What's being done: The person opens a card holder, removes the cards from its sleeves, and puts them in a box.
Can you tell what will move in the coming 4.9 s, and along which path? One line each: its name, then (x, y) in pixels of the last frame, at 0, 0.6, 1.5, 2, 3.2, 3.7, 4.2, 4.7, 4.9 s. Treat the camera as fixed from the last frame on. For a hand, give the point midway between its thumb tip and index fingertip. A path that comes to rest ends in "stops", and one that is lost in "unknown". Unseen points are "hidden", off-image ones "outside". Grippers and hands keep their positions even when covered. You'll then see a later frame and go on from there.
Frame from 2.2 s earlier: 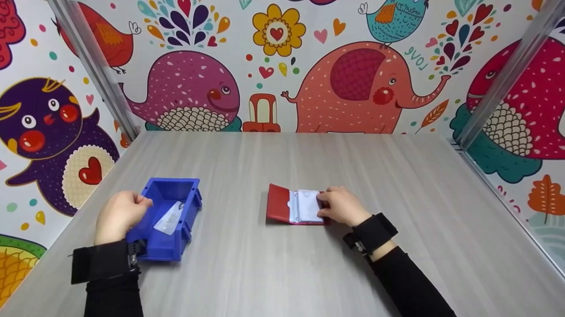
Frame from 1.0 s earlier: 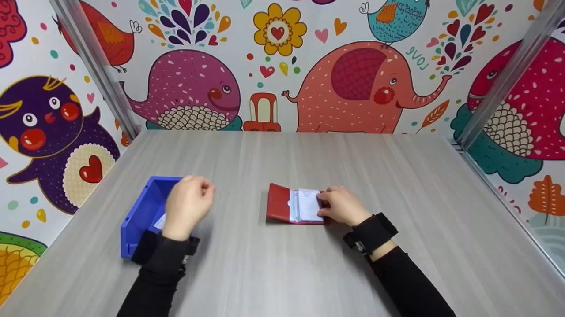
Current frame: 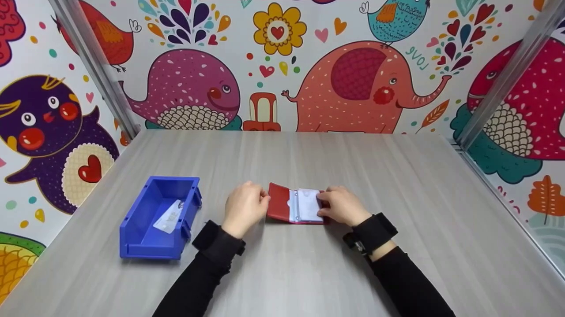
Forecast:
left hand: (266, 203) (275, 213) (272, 219) (271, 219) (271, 218) (271, 218) (271, 219) (274, 216) (279, 213)
right hand: (317, 212) (317, 210) (322, 205) (319, 200) (314, 212) (311, 214) (307, 215) stops

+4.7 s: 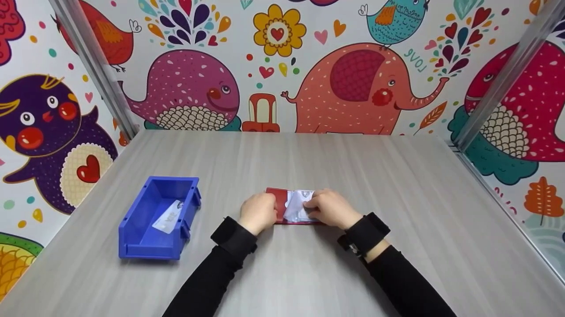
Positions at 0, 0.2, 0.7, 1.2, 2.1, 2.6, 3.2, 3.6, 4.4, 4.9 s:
left hand: (273, 216) (278, 213) (288, 211) (289, 218) (287, 213) (281, 209) (270, 211) stops
right hand: (306, 215) (306, 216) (308, 217) (308, 217) (308, 216) (314, 201) (318, 207) (318, 210) stops

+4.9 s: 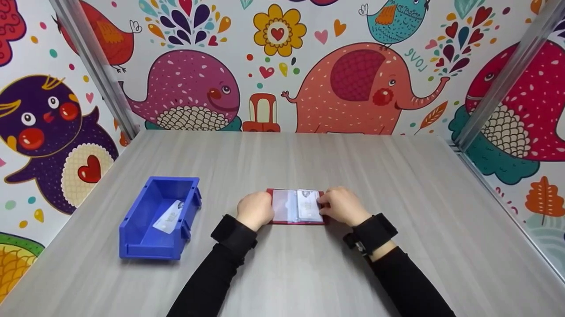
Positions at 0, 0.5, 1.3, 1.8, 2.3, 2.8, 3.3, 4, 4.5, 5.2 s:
left hand: (267, 213) (268, 213) (285, 210) (289, 211) (289, 211) (293, 212) (297, 212) (297, 211) (294, 211) (290, 210)

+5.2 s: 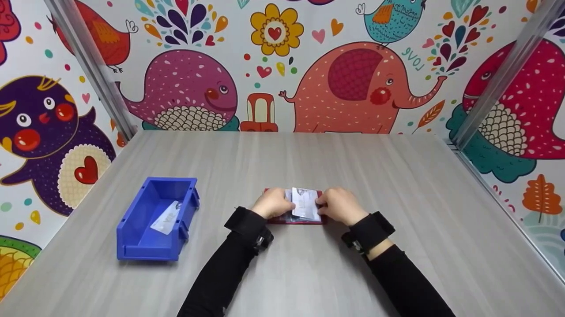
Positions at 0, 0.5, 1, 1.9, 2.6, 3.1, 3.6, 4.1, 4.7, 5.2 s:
white printed card: (302, 203) (298, 203) (297, 201) (291, 201) (287, 197) (285, 193) (266, 189) (224, 189) (195, 191) (169, 194)
left hand: (288, 210) (283, 210) (279, 209) (274, 209) (271, 210) (265, 205) (243, 203) (203, 205) (176, 208) (155, 211)

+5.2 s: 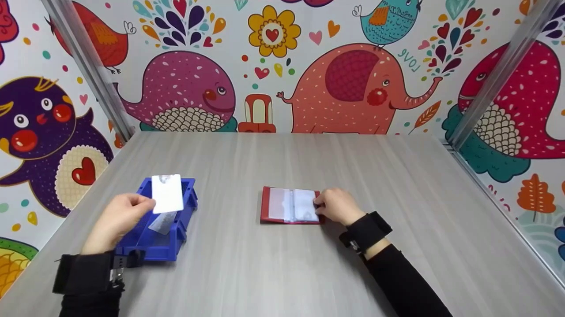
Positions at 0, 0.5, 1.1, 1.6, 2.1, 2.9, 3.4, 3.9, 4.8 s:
white printed card: (167, 194) (157, 200) (161, 231) stops
left hand: (153, 211) (142, 217) (144, 217) (149, 215) (162, 209) (191, 202) (218, 201) (250, 200) (270, 209)

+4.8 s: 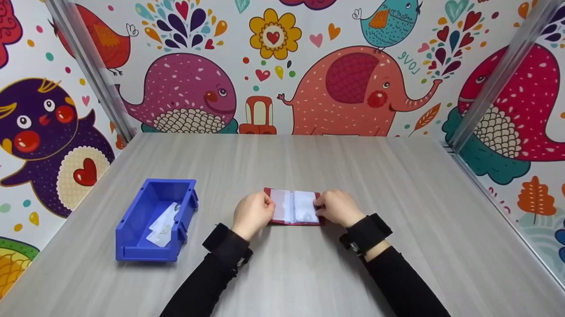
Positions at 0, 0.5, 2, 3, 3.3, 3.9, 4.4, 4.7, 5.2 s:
right hand: (315, 214) (315, 214) (314, 201) (313, 204) (313, 205) (313, 208) (308, 211) stops

